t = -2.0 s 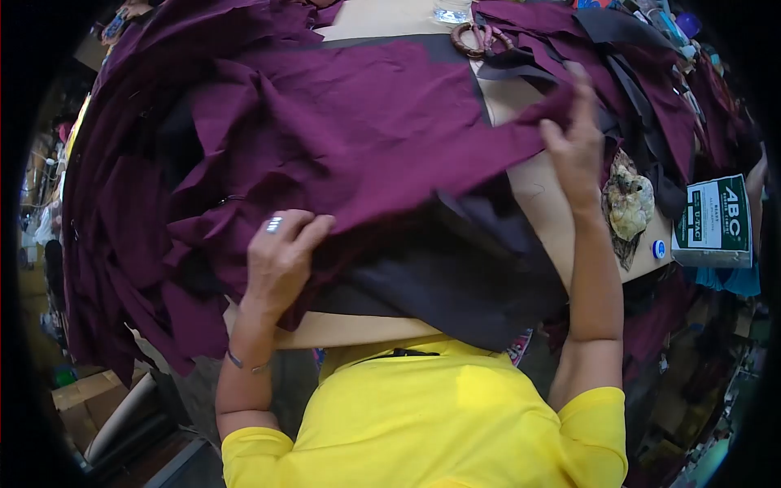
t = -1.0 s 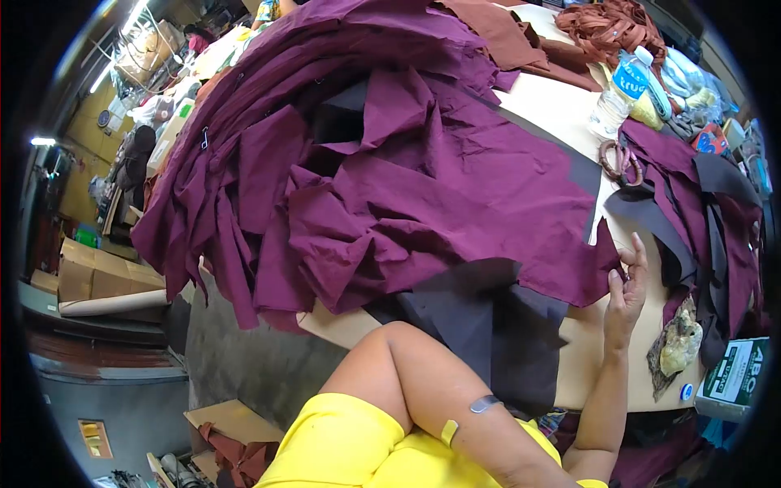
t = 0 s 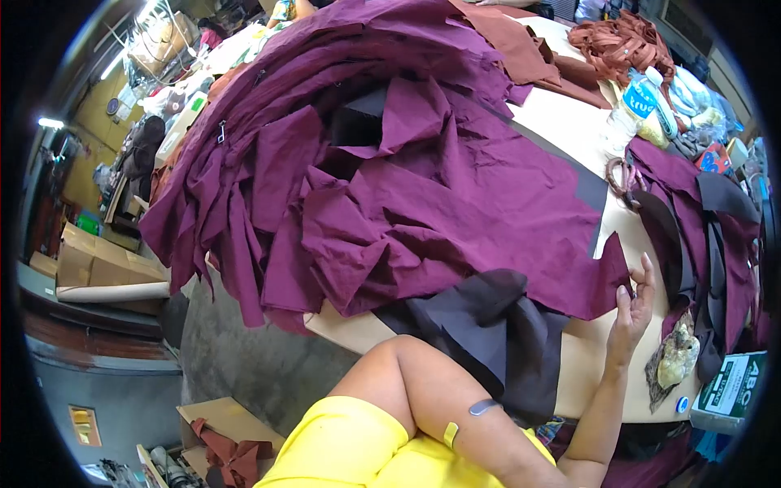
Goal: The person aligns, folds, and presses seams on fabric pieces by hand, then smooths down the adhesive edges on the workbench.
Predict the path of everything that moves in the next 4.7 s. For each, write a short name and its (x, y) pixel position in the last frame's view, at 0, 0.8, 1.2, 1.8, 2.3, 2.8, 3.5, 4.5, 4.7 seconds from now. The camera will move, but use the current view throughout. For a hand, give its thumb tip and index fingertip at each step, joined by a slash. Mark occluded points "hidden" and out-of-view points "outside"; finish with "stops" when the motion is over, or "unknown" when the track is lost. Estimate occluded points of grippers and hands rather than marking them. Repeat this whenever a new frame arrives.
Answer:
maroon fabric piece with black lining: (458, 232) (615, 290) (540, 180) (507, 228) (494, 215) (492, 218) (487, 216) (484, 237) (484, 237)
black thread snips: hidden hidden (563, 310) (609, 317) (660, 325) stops
left hand: outside (460, 216)/(492, 196) (360, 159)/(425, 135) (487, 287)/(514, 268) (500, 265)/(516, 247) (497, 262)/(516, 245) (499, 252)/(517, 237) (561, 447)/(575, 442) (607, 324)/(596, 321)
right hand: (621, 290)/(644, 255) (740, 269)/(754, 246) (640, 233)/(653, 199) (600, 348)/(605, 322) (501, 360)/(521, 309) (556, 329)/(586, 284) (528, 311)/(556, 265) (607, 307)/(632, 277) (519, 313)/(547, 269)

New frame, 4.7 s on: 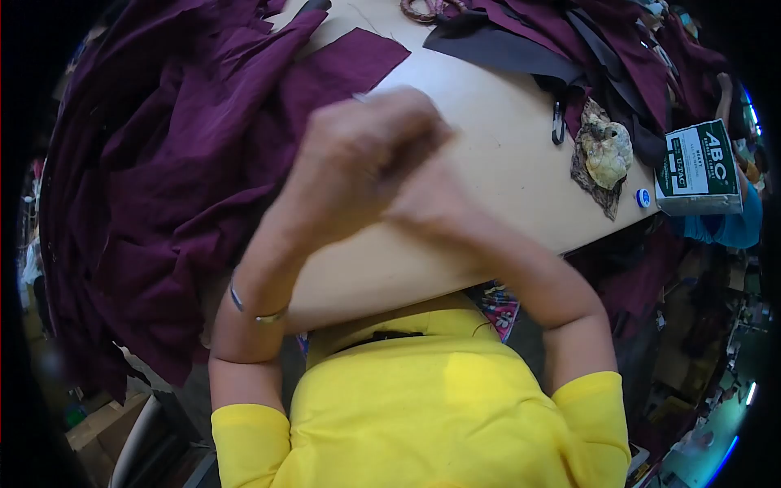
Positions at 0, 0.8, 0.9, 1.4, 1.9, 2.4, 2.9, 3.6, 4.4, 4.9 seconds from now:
maroon fabric piece with black lining: (207, 140) (207, 140) (207, 140) (207, 140) (207, 140) (207, 140) (207, 140) (207, 140) (224, 131) (211, 146)
left hand: (439, 142)/(419, 148) (345, 134)/(345, 126) (341, 130)/(344, 124) (316, 112)/(331, 112) (316, 108)/(332, 113) (326, 115)/(338, 121) (351, 150)/(354, 131) (290, 268)/(292, 262) (310, 166)/(326, 136) (319, 141)/(331, 110)
right hand: (365, 199)/(369, 135) (472, 124)/(498, 83) (480, 132)/(511, 92) (449, 160)/(479, 106) (358, 218)/(372, 145) (339, 293)/(325, 215) (365, 267)/(347, 210) (473, 286)/(439, 259) (532, 267)/(550, 239) (545, 271)/(557, 252)

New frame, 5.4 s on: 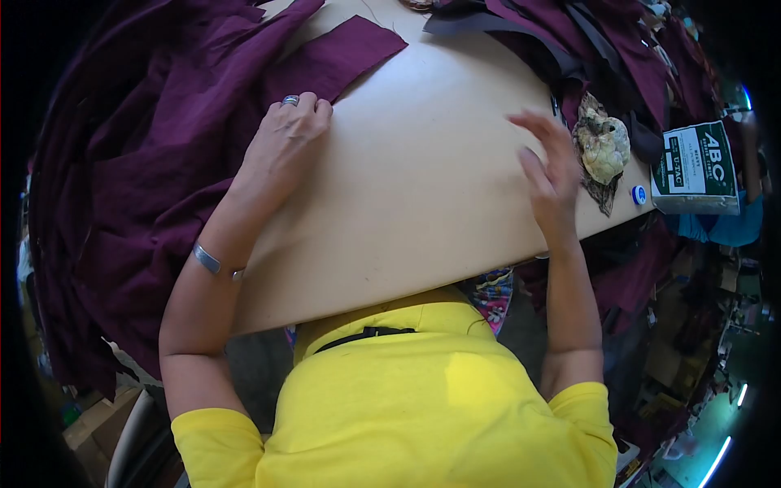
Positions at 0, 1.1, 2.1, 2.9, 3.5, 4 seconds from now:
maroon fabric piece with black lining: (195, 128) (229, 128) (228, 136) (220, 151) (214, 151) (264, 117)
left hand: (305, 126)/(317, 108) (344, 153)/(374, 114) (301, 173)/(325, 143) (290, 181)/(313, 152) (291, 183)/(312, 159) (305, 167)/(330, 138)
right hand: (524, 150)/(528, 110) (487, 111)/(469, 89) (480, 121)/(460, 91) (428, 143)/(397, 108) (474, 167)/(431, 135) (541, 268)/(553, 247)

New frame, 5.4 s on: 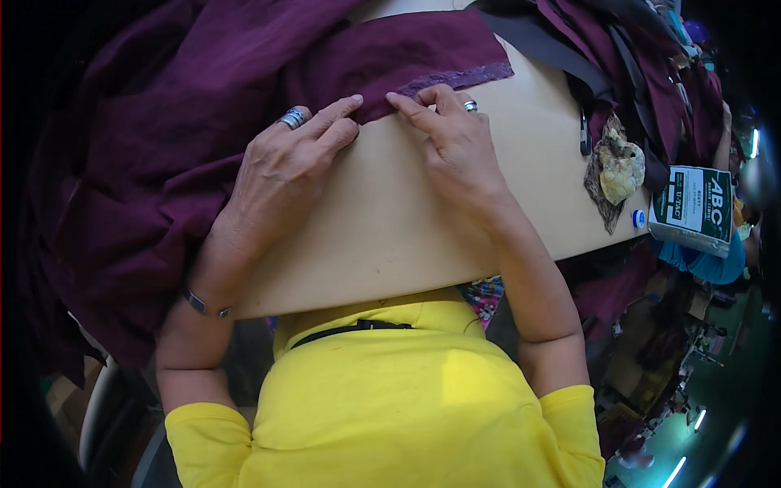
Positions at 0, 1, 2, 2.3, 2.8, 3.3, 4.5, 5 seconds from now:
maroon fabric piece with black lining: (214, 110) (216, 118) (205, 112) (205, 105) (193, 123) (223, 114) (272, 72) (274, 105)
left hand: (324, 145)/(339, 126) (311, 159)/(351, 93) (308, 162)/(351, 92) (313, 163)/(349, 93) (323, 150)/(351, 102) (377, 183)/(391, 163) unknown
right hand: (431, 128)/(395, 93) (390, 146)/(375, 113) (395, 134)/(360, 110) (406, 137)/(364, 115) (432, 87)/(377, 41) (102, 200)/(58, 152) (533, 189)/(597, 134) (433, 163)/(440, 92)

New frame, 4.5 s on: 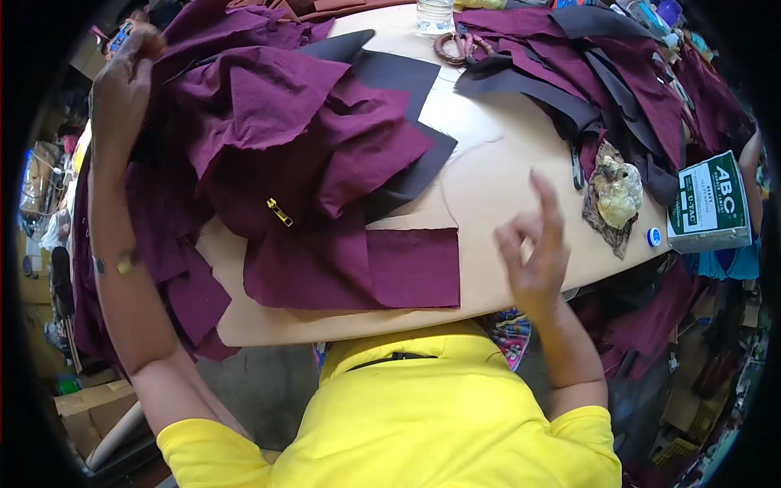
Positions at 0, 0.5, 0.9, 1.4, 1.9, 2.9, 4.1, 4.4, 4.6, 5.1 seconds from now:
maroon fabric piece with black lining: (311, 165) (315, 187) (334, 180) (319, 173) (322, 170) (315, 171) (284, 182) (253, 209) (234, 218) (243, 159)
black thread snips: (576, 167) (576, 167) (576, 167) (536, 172) (525, 188) (461, 196) (562, 189) stops
left hand: (157, 54)/(166, 44) (340, 134)/(345, 104) (300, 165)/(308, 149) (428, 219)/(432, 208) (421, 206)/(445, 193) (422, 210)/(454, 159) (181, 170)/(175, 156) (207, 335)/(205, 307) (349, 303)/(359, 266) (229, 161)/(229, 130)
right hand: (495, 226)/(527, 170) (433, 220)/(426, 167) (498, 189)/(497, 150) (546, 184)/(554, 149) (536, 205)/(528, 160) (454, 192)/(437, 182) (483, 206)/(495, 154) (492, 208)/(501, 157) (491, 224)/(498, 190) (454, 91)/(447, 30)

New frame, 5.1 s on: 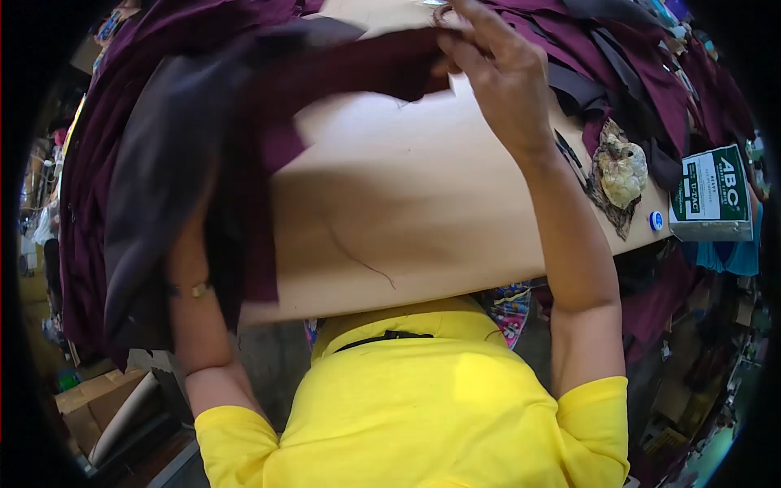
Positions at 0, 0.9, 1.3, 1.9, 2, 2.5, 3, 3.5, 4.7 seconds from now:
maroon fabric piece with black lining: (226, 122) (277, 170) (274, 176) (294, 169) (291, 168) (286, 168) (292, 167) (289, 170) (282, 180)
left hand: (214, 129)/(214, 96) (350, 218)/(377, 191) (361, 211)/(386, 184) (367, 208)/(399, 183) (368, 209)/(398, 183) (374, 207)/(407, 182) (375, 201)/(408, 174) (372, 201)/(407, 174) (359, 208)/(384, 184)
right hand: (458, 49)/outside (498, 124)/(496, 88) (517, 122)/(510, 84) (551, 283)/(571, 258) (544, 281)/(565, 255) (545, 283)/(565, 260) (589, 225)/(579, 193) (528, 170)/(520, 140) (516, 174)/(489, 142)

